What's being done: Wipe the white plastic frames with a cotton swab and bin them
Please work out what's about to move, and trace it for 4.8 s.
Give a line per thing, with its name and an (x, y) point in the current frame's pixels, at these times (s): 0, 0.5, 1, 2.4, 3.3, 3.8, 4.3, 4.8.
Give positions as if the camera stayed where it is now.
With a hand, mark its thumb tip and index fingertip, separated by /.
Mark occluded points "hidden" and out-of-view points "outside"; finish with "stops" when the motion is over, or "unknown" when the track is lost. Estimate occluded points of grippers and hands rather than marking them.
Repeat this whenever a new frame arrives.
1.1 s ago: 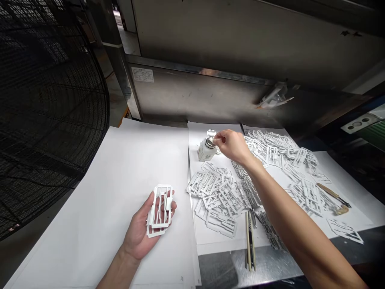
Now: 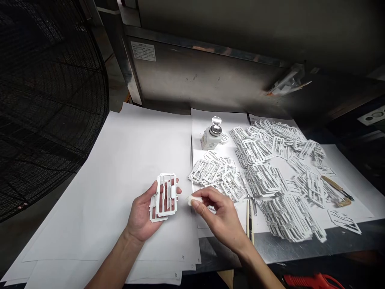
white cotton wad: (194, 200) (193, 194) (170, 177) (166, 205) (195, 209) (178, 186) (183, 172) (213, 173)
stack of white plastic frames: (164, 197) (165, 198) (166, 201) (165, 200) (166, 199) (172, 208) (186, 212) (189, 223)
left hand: (160, 183)/(174, 179) (160, 184)/(174, 182) (163, 185)/(170, 183) (163, 187)/(173, 186) (163, 186)/(175, 183) (171, 191)/(178, 191) (197, 206)/(197, 199) (204, 215)/(206, 211)
right hand: (195, 202)/(193, 198) (195, 195)/(193, 192) (173, 176)/(170, 173) (171, 208)/(165, 208) (194, 211)/(190, 209) (185, 186)/(181, 183) (190, 173)/(187, 171) (219, 173)/(215, 172)

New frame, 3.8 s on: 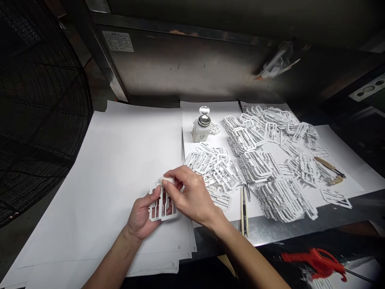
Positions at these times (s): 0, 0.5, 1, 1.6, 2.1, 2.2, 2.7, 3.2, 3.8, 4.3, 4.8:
white cotton wad: (166, 181) (168, 166) (201, 164) (206, 162) (189, 171) (187, 172) (188, 198) (189, 194) (188, 195) (201, 195) (201, 207)
stack of white plastic frames: (163, 202) (175, 205) (180, 215) (182, 207) (189, 217) (190, 217) (183, 219) (182, 217) (181, 217) (180, 214) (177, 210)
left hand: (161, 186)/(169, 186) (187, 198)/(188, 192) (194, 206)/(197, 202) (200, 208)/(194, 204) (202, 213)/(199, 204) (200, 212)/(198, 204) (191, 209)/(190, 210) (191, 205)/(191, 207) (191, 206)/(190, 208) (186, 207)/(188, 204) (183, 202)/(186, 199)
right hand: (173, 180)/(170, 177) (175, 166)/(173, 165) (206, 163)/(203, 163) (210, 162)/(206, 159) (192, 169)/(190, 171) (190, 170)/(188, 172) (191, 197)/(187, 192) (193, 194)/(189, 192) (192, 193)/(188, 192) (203, 194)/(199, 194) (203, 208)/(198, 206)

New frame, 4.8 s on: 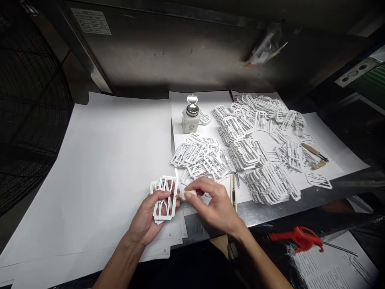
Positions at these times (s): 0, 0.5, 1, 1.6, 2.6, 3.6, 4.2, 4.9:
white cotton wad: (187, 194) (187, 216) (225, 185) (224, 186) (212, 186) (209, 177) (214, 210) (206, 213)
stack of white plastic frames: (164, 199) (165, 195) (170, 198) (175, 196) (168, 196) (168, 199) (165, 194) (164, 195)
white plastic frame: (215, 164) (215, 164) (215, 164) (213, 163) (189, 194) (189, 199) (185, 191) (184, 191)
left hand: (171, 191)/(174, 188) (172, 191)/(173, 179) (175, 187)/(179, 181) (186, 186)/(185, 178) (183, 189)/(181, 181) (185, 192)/(182, 184) (182, 186)/(178, 179) (181, 186)/(177, 182)
right hand: (189, 195)/(185, 193) (190, 214)/(185, 214) (227, 176)/(226, 182) (223, 175)/(221, 182) (214, 191)/(212, 182) (207, 176)/(204, 173) (216, 211)/(212, 206) (209, 215)/(206, 210)

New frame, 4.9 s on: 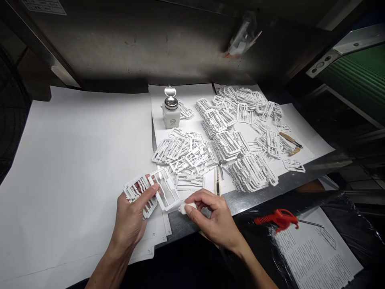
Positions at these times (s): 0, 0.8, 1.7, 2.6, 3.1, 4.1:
white cotton wad: (186, 208) (173, 209) (175, 211) (171, 211) (167, 171) (179, 202)
stack of white plastic frames: (141, 195) (141, 194) (143, 194) (149, 190) (159, 198) (159, 192)
white plastic frame: (164, 189) (163, 191) (167, 187) (158, 188) (161, 197) (162, 190)
left hand: (159, 183)/(156, 180) (158, 185)/(154, 181) (160, 182)/(157, 176) (151, 176)/(160, 175) (148, 179)/(164, 178) (153, 178)/(166, 175)
right hand: (189, 209)/(187, 205) (172, 213)/(169, 206) (179, 203)/(178, 203) (173, 214)/(167, 196) (169, 176)/(165, 168) (183, 208)/(179, 203)

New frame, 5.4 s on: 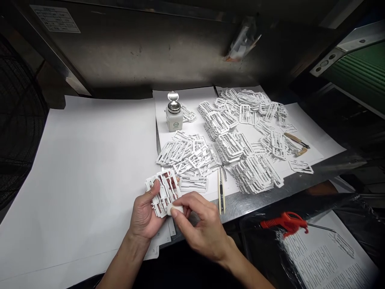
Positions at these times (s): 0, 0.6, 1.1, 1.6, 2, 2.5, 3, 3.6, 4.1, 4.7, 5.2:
white cotton wad: (175, 210) (202, 202) (210, 191) (218, 181) (218, 163) (181, 222) (190, 208) (195, 184) (199, 176) (191, 192) (190, 220)
stack of white plastic frames: (164, 193) (165, 192) (166, 194) (167, 196) (168, 198) (164, 191) (162, 198) (165, 201) (164, 202) (166, 203) (162, 200)
white plastic frame: hidden hidden hidden hidden (205, 154) (178, 186) (171, 192) (174, 196) (172, 197) (174, 198) (179, 191)
right hand: (176, 214)/(172, 207) (201, 200)/(199, 202) unknown

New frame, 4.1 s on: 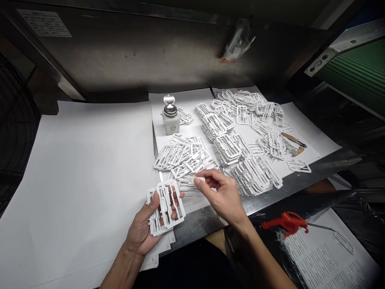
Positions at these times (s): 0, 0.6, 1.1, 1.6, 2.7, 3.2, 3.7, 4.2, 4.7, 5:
white cotton wad: (198, 181) (190, 198) (189, 228) (177, 235) (190, 181) (175, 183) (179, 215) (162, 223) (184, 220) (191, 218)
stack of white plastic frames: (162, 209) (165, 210) (161, 207) (164, 208) (165, 211) (165, 212) (161, 202) stops
white plastic frame: (171, 204) (173, 204) (178, 197) (167, 206) (165, 210) (166, 211) (162, 201) (165, 199) (175, 196) (186, 191)
left hand: (161, 193)/(173, 189) (164, 193)/(174, 190) (160, 190)/(171, 187) (162, 193)/(173, 186) (161, 195)/(178, 191) (161, 194)/(175, 191) (155, 188)/(169, 183) (159, 189)/(172, 185) (171, 191)/(172, 183) (157, 184)/(170, 184)
right hand: (197, 179)/(196, 177) (194, 197)/(190, 197) (188, 212)/(191, 223) (177, 233)/(180, 232) (191, 181)/(188, 180) (179, 183)/(175, 180) (182, 215)/(177, 213) (167, 226)/(161, 222) (181, 215)/(184, 220) (192, 205)/(196, 215)

